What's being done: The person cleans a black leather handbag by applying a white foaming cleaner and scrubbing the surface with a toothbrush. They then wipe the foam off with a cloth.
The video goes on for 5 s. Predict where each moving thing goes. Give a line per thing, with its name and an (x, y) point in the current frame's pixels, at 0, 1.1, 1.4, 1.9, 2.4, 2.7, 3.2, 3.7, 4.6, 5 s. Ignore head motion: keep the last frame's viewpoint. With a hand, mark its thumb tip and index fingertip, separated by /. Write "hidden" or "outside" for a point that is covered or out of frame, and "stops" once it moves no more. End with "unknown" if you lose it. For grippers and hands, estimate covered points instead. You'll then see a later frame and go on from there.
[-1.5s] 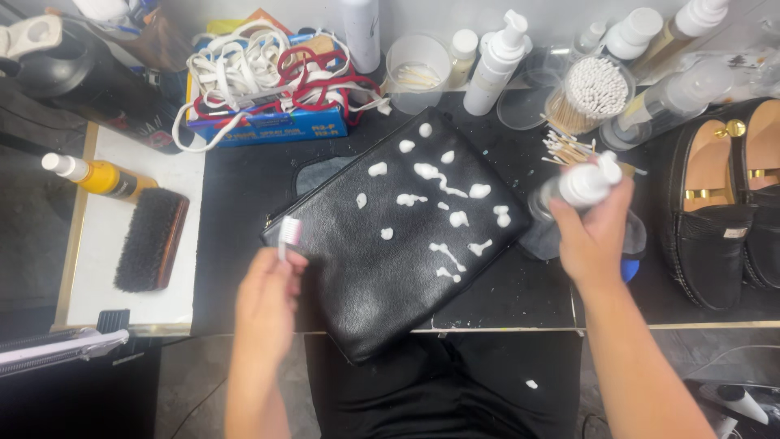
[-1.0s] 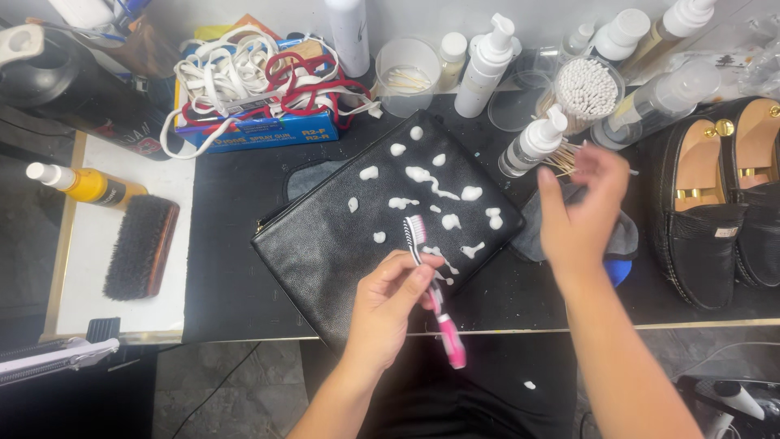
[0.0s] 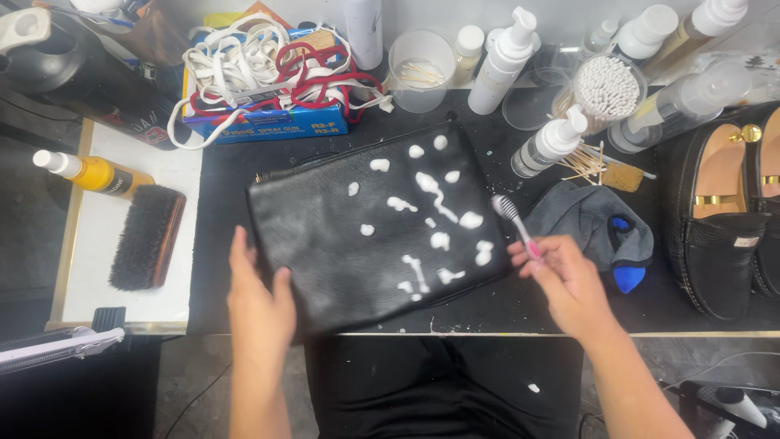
black leather handbag: (378, 229) (358, 229) stops
pink and white toothbrush: (526, 240) (510, 282) (509, 296) (508, 273) (521, 294) (517, 309) (509, 272) (497, 293) (499, 279) (506, 272)
left hand: (283, 269)/(238, 228) (256, 222)/(252, 208) (498, 432)/(501, 418) (580, 403)/(600, 374) (379, 356)/(392, 340) (259, 226)/(252, 218) (278, 215)/(264, 206) (278, 214)/(265, 205) (266, 211)/(256, 204) (264, 213)/(255, 206)
right hand: (534, 262)/(530, 251) (528, 291)/(526, 285) (529, 296)/(528, 289) (523, 282)/(522, 277) (529, 296)/(532, 288) (525, 313)/(531, 303) (519, 282)/(525, 277) (508, 295)/(514, 287) (507, 279)/(522, 280) (515, 271)/(522, 269)

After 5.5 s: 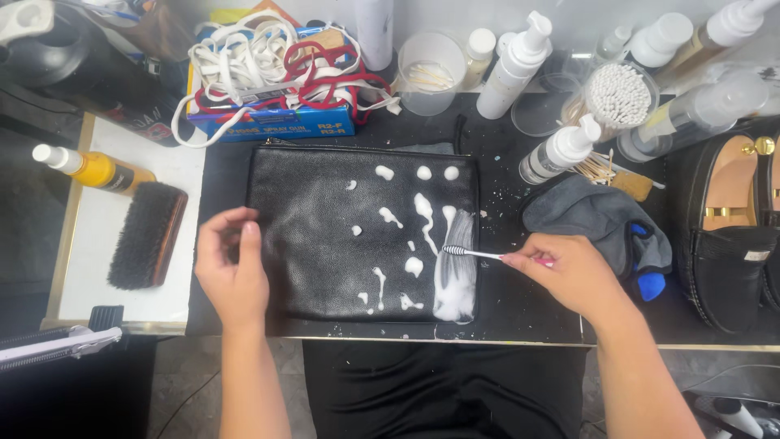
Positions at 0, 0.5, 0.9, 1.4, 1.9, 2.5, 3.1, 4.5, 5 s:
pink and white toothbrush: (500, 257) (510, 197) (502, 200) (502, 203) (492, 194) (519, 221) (516, 226) (499, 189) (453, 194)
left hand: (251, 221)/(243, 208) (308, 430)/(331, 360) outside/(378, 398) (358, 407)/(368, 353) (267, 208)/(251, 196) stops
right hand: (509, 255)/(521, 252) (510, 205)/(528, 219) (508, 206)/(523, 216) (511, 211)/(526, 225) (500, 201)/(517, 216) (527, 224)/(535, 230) (532, 236)/(533, 223) (506, 210)/(500, 189) (466, 208)/(459, 191)

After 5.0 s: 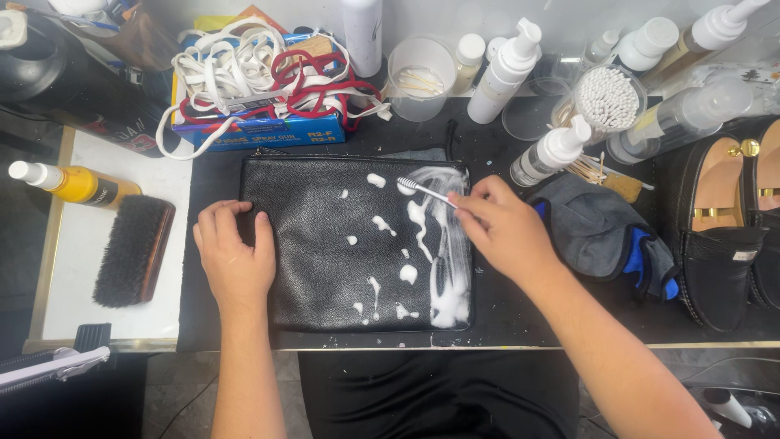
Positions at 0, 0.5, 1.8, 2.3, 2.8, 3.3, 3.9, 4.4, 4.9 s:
pink and white toothbrush: (448, 200) (439, 209) (475, 259) (464, 303) (468, 309) (465, 313) (516, 281) (492, 254) (490, 196)
right hand: (462, 215)/(455, 197) (454, 221)/(448, 204) (490, 269)/(476, 255) (485, 313)/(465, 298) (490, 315)/(474, 301) (486, 319)/(469, 306) (529, 297)/(516, 282) (504, 269)/(494, 249) (494, 210)/(492, 194)

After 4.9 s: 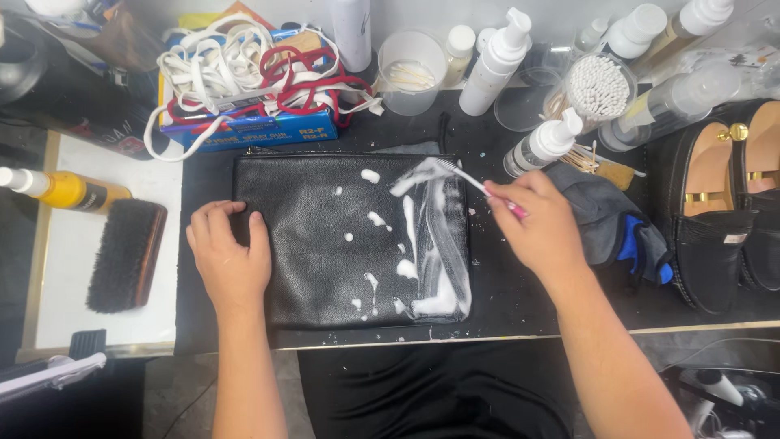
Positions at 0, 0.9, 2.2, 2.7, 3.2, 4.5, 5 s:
pink and white toothbrush: (484, 189) (440, 181) (451, 287) (435, 307) (458, 311) (473, 308) (468, 249)
right hand: (489, 203)/(486, 187) (448, 198)/(445, 183) (467, 304)/(446, 295) (465, 313)/(442, 305) (483, 313)/(461, 301) (499, 313)/(478, 300) (489, 263)/(471, 246)

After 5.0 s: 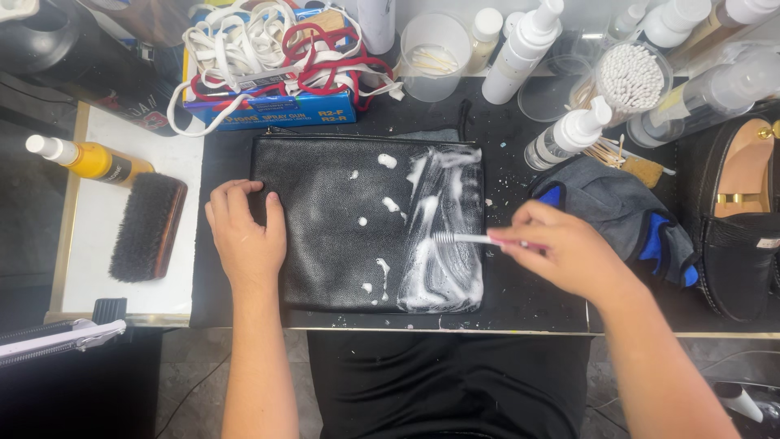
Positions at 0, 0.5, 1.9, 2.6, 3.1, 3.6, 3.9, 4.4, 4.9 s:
pink and white toothbrush: (487, 239) (526, 185) (457, 190) (456, 241) (471, 234) (483, 223) (516, 257) (511, 220) (511, 207)
right hand: (509, 255)/(491, 236) (525, 199)/(524, 178) (471, 199)/(463, 180) (472, 247)/(458, 231) (479, 254)/(468, 240) (497, 240)/(488, 218) (531, 268)/(517, 249) (523, 239)/(515, 219) (520, 225)/(514, 204)

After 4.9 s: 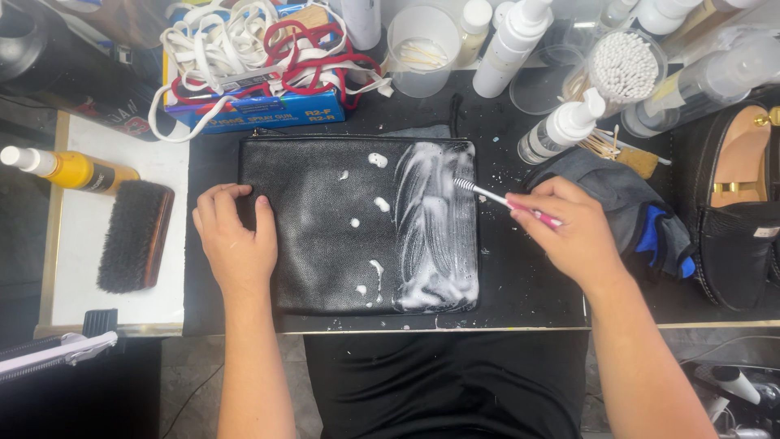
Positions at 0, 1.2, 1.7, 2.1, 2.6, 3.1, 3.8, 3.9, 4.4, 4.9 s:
pink and white toothbrush: (508, 204) (502, 277) (511, 262) (481, 172) (441, 182) (444, 165) (456, 205) (443, 226) (451, 256) (431, 277)
right hand: (518, 222)/(511, 200) (519, 292)/(504, 275) (524, 275)/(512, 257) (489, 190)/(482, 170) (457, 196)/(445, 178) (457, 185)/(443, 169) (462, 232)/(448, 215) (459, 244)/(443, 228) (464, 272)/(448, 258) (457, 275)/(440, 262)

